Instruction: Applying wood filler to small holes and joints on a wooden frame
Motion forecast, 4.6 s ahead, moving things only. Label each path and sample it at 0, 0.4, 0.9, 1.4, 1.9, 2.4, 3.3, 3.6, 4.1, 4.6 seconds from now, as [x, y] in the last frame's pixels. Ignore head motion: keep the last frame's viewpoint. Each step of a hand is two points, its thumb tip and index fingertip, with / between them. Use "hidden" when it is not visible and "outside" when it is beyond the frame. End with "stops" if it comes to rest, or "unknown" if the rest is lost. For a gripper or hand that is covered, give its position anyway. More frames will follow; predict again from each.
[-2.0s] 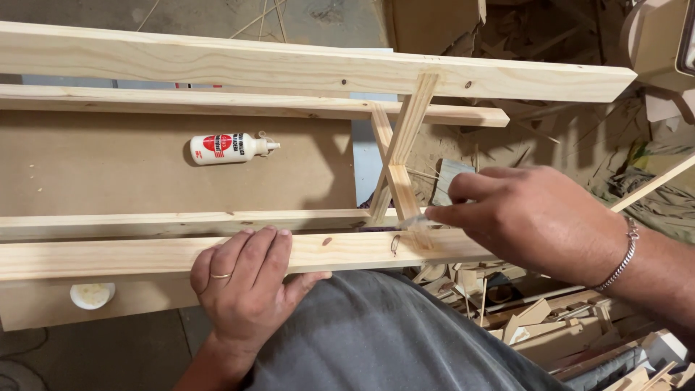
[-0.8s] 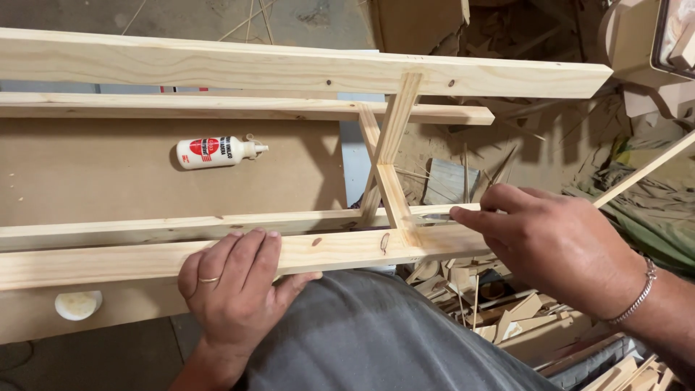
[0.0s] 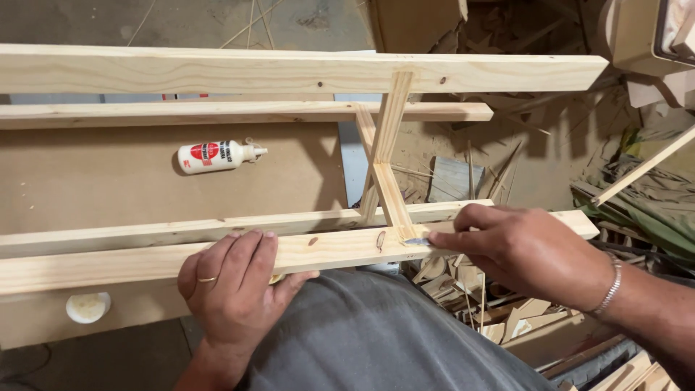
small knife with dark handle: [430, 241] [430, 245] [429, 240] [434, 240] [379, 268] [323, 298] [214, 293] [181, 337] [118, 372] outside
small jar of yellow wood filler: [276, 278] [276, 278] [276, 278] [276, 278] [276, 278] [276, 278] [199, 291] [147, 328] [74, 383] outside
left hand: [316, 272]/[273, 241] [314, 272]/[273, 240] [316, 271]/[273, 240] [312, 278]/[271, 247] [292, 289]/[270, 261] [279, 299]/[240, 261] [219, 310]/[192, 275] [173, 334]/[134, 307] [110, 377]/[41, 364] outside

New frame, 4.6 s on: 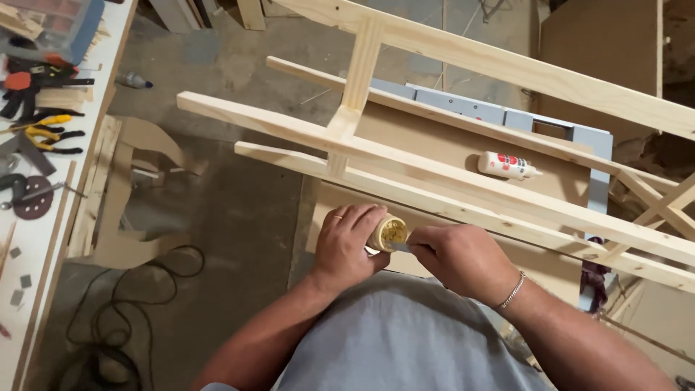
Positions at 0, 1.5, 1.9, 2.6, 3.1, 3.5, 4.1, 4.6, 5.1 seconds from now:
small knife with dark handle: [408, 248] [502, 250] [546, 256] [563, 264] [513, 241] [442, 218] [416, 210] [418, 209] [637, 201]
small jar of yellow wood filler: [389, 235] [423, 234] [458, 242] [476, 253] [446, 234] [400, 223] [389, 214] [391, 210] [404, 229]
left hand: [390, 247]/[385, 210] [431, 256]/[420, 219] [461, 261]/[456, 223] [481, 264]/[472, 229] [453, 244]/[440, 209] [394, 234]/[392, 197] [394, 224]/[384, 187] [399, 223]/[384, 184] [419, 244]/[399, 205]
right hand: [418, 249]/[417, 246] [515, 267]/[503, 253] [559, 275]/[547, 260] [576, 276]/[561, 255] [532, 256]/[515, 237] [461, 231]/[447, 216] [433, 220]/[418, 206] [435, 220]/[422, 204] [645, 217]/[640, 201]

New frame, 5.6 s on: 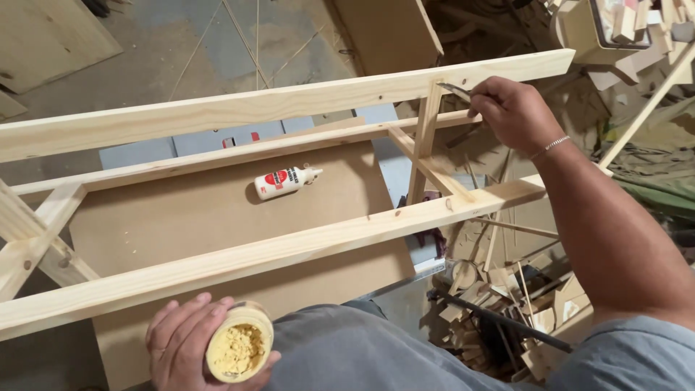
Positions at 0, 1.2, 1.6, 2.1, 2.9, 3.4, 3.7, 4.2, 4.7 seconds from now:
small knife with dark handle: [465, 95] [457, 89] [452, 154] [456, 143] [452, 102] [467, 98] [463, 92] [454, 101] [450, 90]
small jar of yellow wood filler: [239, 345] [268, 297] stops
left hand: [279, 354]/[218, 317] [300, 306]/[251, 272] stops
right hand: [474, 101]/[471, 113] [466, 91]/[466, 98] [467, 157]/[451, 152] [466, 149]/[450, 141] [454, 108]/[454, 122] [470, 107]/[469, 109] [476, 104]/[464, 84] [467, 108]/[457, 100] [464, 100]/[452, 88]

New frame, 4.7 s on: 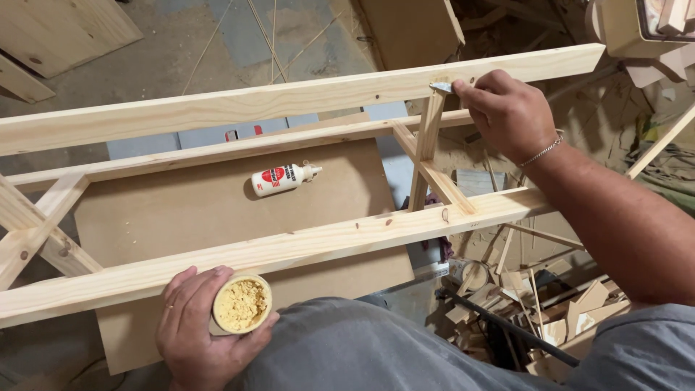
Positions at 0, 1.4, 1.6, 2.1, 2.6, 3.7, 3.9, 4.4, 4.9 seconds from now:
small knife with dark handle: [453, 88] [452, 108] [439, 144] [265, 303] [132, 342] outside outside outside outside
small jar of yellow wood filler: [240, 304] [239, 305] [240, 305] [217, 319] [117, 348] outside outside outside outside
left hand: [277, 312]/[225, 278] [275, 313]/[224, 279] [273, 315]/[224, 279] [229, 328]/[177, 303] [131, 358]/[60, 337] [12, 369]/outside [22, 364]/outside [8, 379]/outside [15, 379]/outside
right hand: [468, 99]/[455, 85] [466, 119]/[453, 107] [444, 149]/[429, 145] [286, 306]/[275, 298] [149, 335]/[155, 339] [11, 374]/outside [7, 369]/outside [11, 347]/outside outside/[1, 354]

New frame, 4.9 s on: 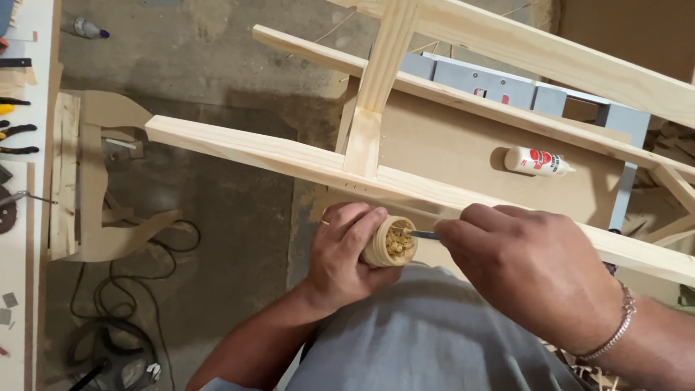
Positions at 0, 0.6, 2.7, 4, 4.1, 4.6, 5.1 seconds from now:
small knife with dark handle: [437, 236] [431, 250] [372, 273] [308, 307] [325, 305] [449, 339] [475, 337]
small jar of yellow wood filler: [390, 242] [401, 253] [462, 251] stops
clear plastic water bottle with blue label: hidden hidden outside [91, 171] [227, 231] [425, 337] [439, 337]
blue bottle cap: hidden hidden outside [63, 146] [255, 222] [334, 259] [420, 298]
left hand: [405, 259]/[381, 211] [419, 269]/[393, 223] outside [168, 204]/[141, 160] [224, 242]/[222, 203] [397, 334]/[404, 299] [429, 330]/[427, 293]
right hand: [455, 239]/[453, 242] [449, 246]/[467, 259] [377, 299]/[366, 275] [284, 311]/[304, 273] [302, 309]/[334, 259] [443, 324]/[449, 331] [466, 330]/[467, 322]

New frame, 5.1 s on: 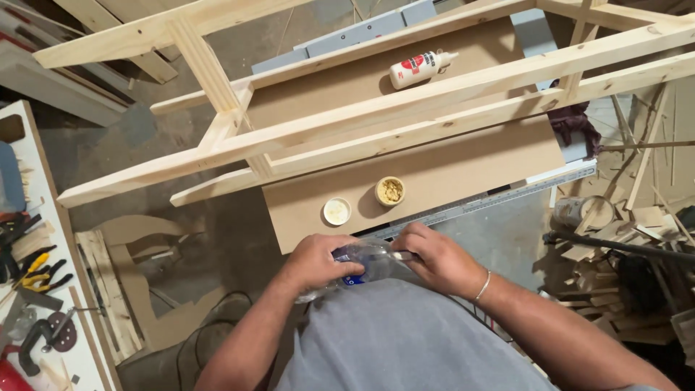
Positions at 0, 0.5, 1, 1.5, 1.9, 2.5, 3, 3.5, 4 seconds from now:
small knife with dark handle: [408, 255] [413, 237] [409, 235] [424, 268] [437, 244] [465, 228] stops
clear plastic water bottle with blue label: [350, 267] [352, 260] [353, 260] [354, 267] [363, 261] [344, 227] [346, 223] stops
blue bottle cap: [309, 242] [396, 236] [405, 242] [414, 250] [428, 242] [455, 229] [461, 232] stops
left hand: [369, 270]/[364, 241] [366, 266]/[359, 235] [368, 266]/[363, 235] [372, 271]/[377, 244] [378, 269]/[378, 240] [359, 227]/[346, 204] stops
right hand: [396, 254]/[395, 246] [395, 246]/[395, 231] [398, 244]/[400, 237] [416, 265]/[406, 256] [417, 250]/[414, 234] [443, 237]/[442, 220] stops

